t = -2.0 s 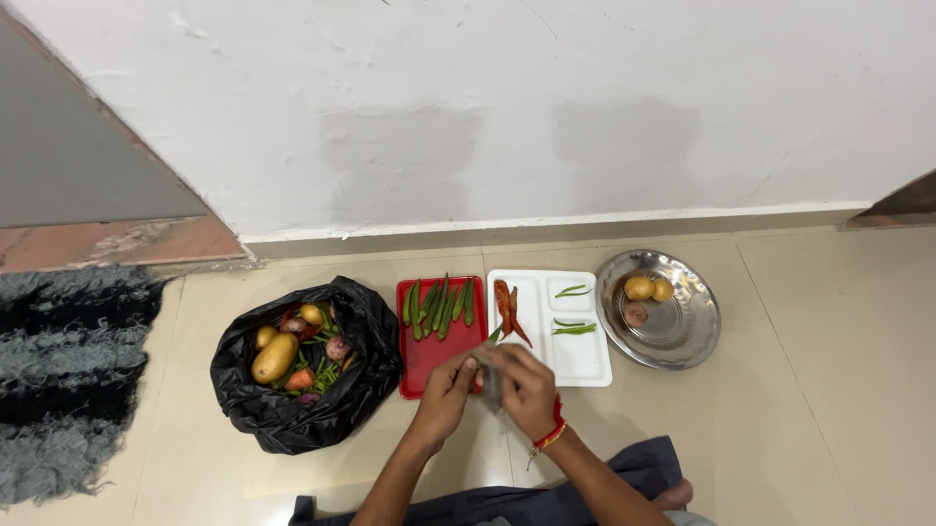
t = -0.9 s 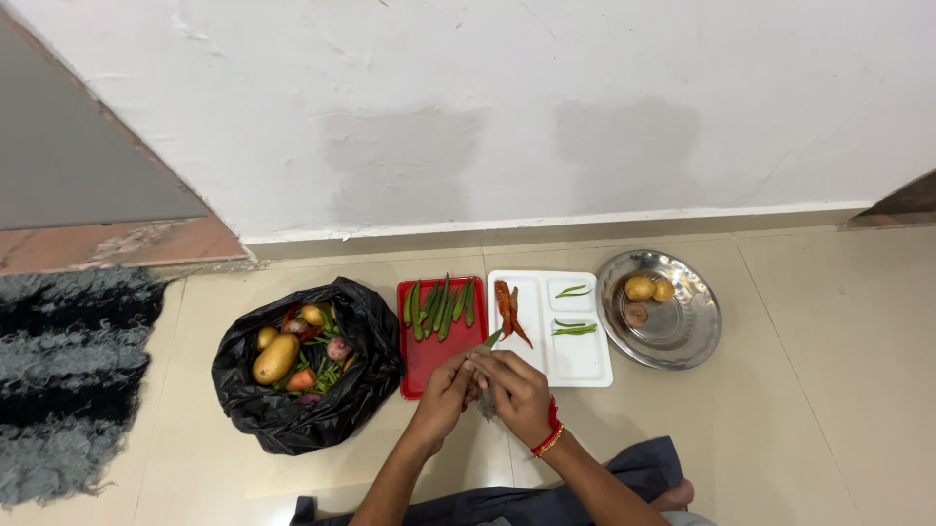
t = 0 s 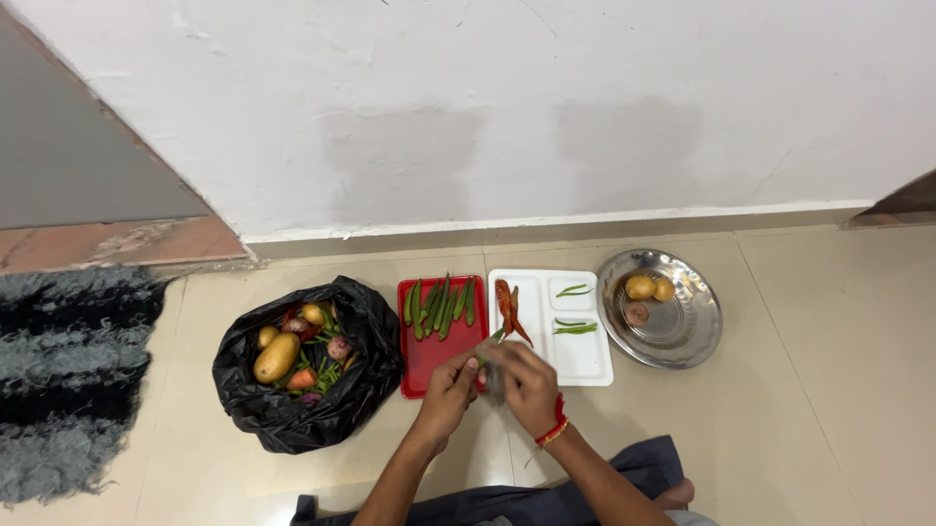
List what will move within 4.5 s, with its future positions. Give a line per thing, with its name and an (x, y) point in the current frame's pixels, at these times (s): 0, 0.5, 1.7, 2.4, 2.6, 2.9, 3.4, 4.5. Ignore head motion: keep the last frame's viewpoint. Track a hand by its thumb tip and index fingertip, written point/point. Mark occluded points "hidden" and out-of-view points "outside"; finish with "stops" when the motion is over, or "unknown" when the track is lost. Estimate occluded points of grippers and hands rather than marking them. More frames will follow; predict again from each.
left hand: (475, 356)/(487, 379) (472, 361)/(491, 375) (472, 362)/(489, 368) (471, 362)/(486, 366) (470, 366)/(484, 350) (472, 358)/(489, 364) (472, 365)/(492, 357) (476, 367)/(490, 352)
right hand: (511, 366)/(488, 341) (516, 357)/(494, 333) (511, 363)/(483, 341) (501, 370)/(477, 348) (513, 355)/(494, 330) (509, 366)/(482, 342) (519, 353)/(502, 328) (510, 367)/(486, 342)

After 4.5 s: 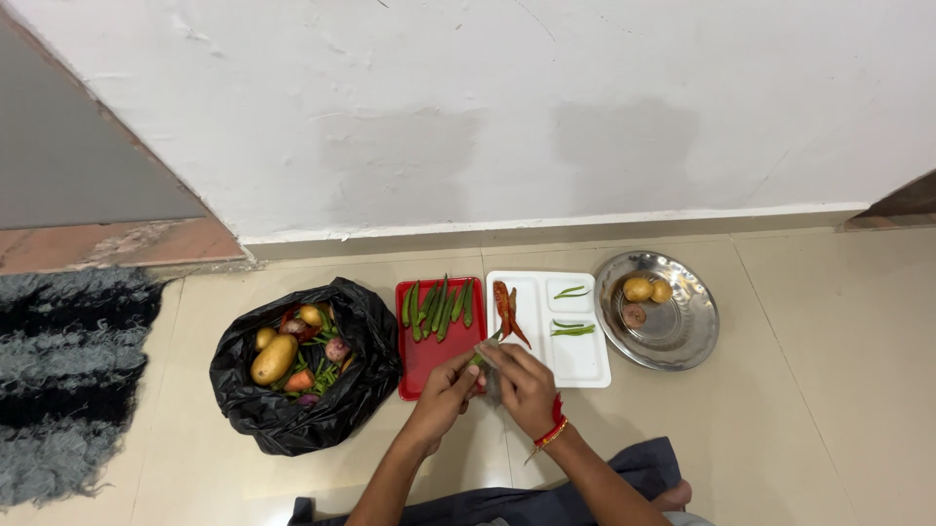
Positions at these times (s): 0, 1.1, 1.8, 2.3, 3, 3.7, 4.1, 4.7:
left hand: (475, 367)/(489, 352) (467, 357)/(484, 370) (479, 365)/(493, 354) (471, 359)/(489, 371) (469, 361)/(490, 353) (468, 366)/(490, 362) (470, 368)/(489, 361) (467, 362)/(478, 387)

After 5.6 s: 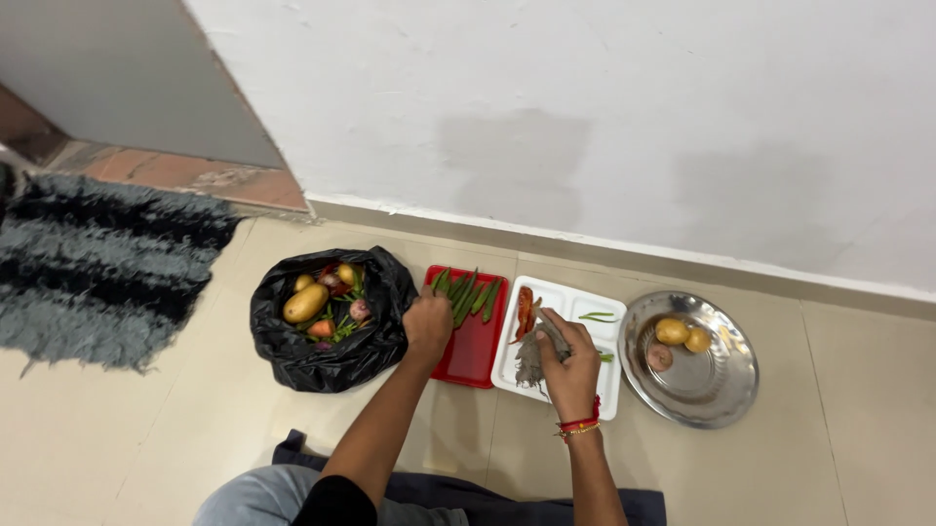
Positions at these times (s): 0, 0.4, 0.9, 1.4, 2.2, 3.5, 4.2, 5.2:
grey cloth rag: (535, 355) (536, 347) (513, 355) (508, 352) (505, 354) (480, 364) (482, 359) (487, 359)
small pinkish onion: (360, 310) (360, 310) (360, 310) (360, 310) (414, 304) (469, 334) stops
left hand: (447, 303)/(438, 303) (361, 296)/(359, 289) (339, 328)/(347, 319) (364, 314)/(361, 299) (420, 306)/(420, 298) (481, 341)/(476, 323) stops
right hand: (540, 335)/(544, 308) (536, 336)/(543, 312) (512, 343)/(513, 321) (509, 341)/(509, 319) (514, 334)/(509, 316) (500, 353)/(487, 323) (495, 348)/(489, 322) (505, 351)/(491, 321)

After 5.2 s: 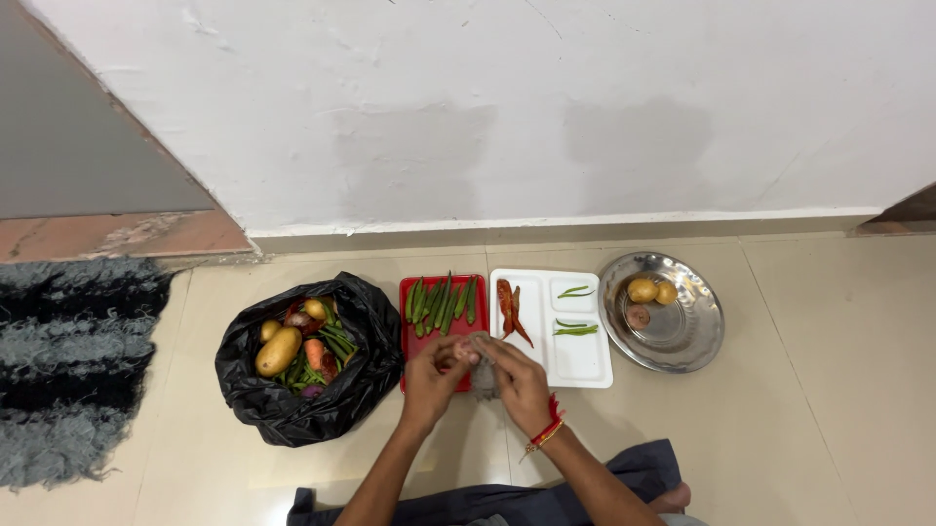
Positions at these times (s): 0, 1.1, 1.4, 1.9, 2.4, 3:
left hand: (475, 359)/(465, 339) (466, 376)/(455, 322) (469, 374)/(460, 325) (483, 364)/(467, 341) (484, 368)/(476, 334) (479, 357)/(462, 334)
right hand: (500, 362)/(480, 335) (495, 374)/(471, 357) (502, 369)/(478, 345) (494, 357)/(485, 332) (500, 353)/(491, 335) (496, 357)/(482, 338)

